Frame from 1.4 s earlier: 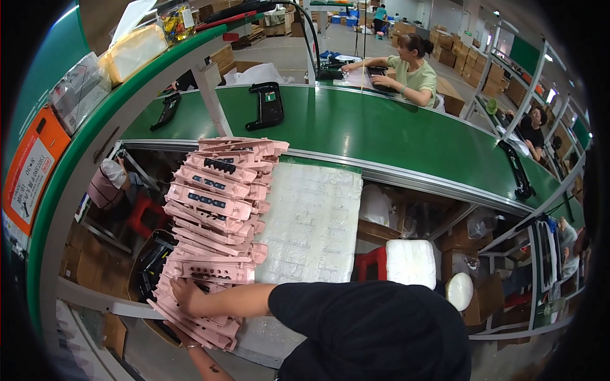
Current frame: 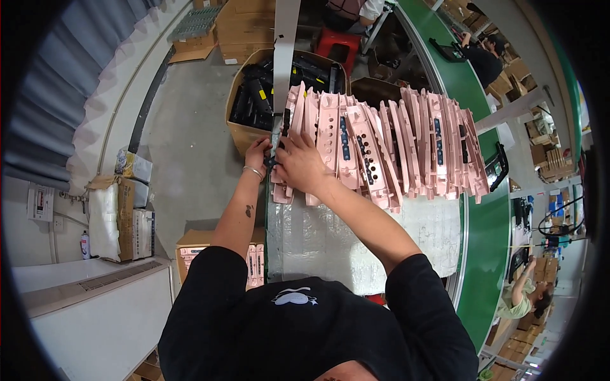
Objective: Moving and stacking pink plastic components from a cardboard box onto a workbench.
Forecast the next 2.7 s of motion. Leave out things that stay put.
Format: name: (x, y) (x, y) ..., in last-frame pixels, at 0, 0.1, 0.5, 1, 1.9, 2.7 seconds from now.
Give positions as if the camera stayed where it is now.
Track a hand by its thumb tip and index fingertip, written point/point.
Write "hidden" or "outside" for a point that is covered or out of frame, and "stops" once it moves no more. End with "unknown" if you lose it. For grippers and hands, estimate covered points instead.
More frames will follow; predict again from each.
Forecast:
left hand: (265, 138)/(265, 134) (265, 136)/(265, 132) (259, 156)/(260, 151) (294, 188)/(286, 170) (303, 189)/(290, 165) (287, 199)/(270, 161)
right hand: (281, 164)/(282, 150) (280, 167)/(280, 152) (267, 162)/(267, 147) (284, 148)/(287, 142) (283, 156)/(288, 148) (273, 155)/(272, 141)

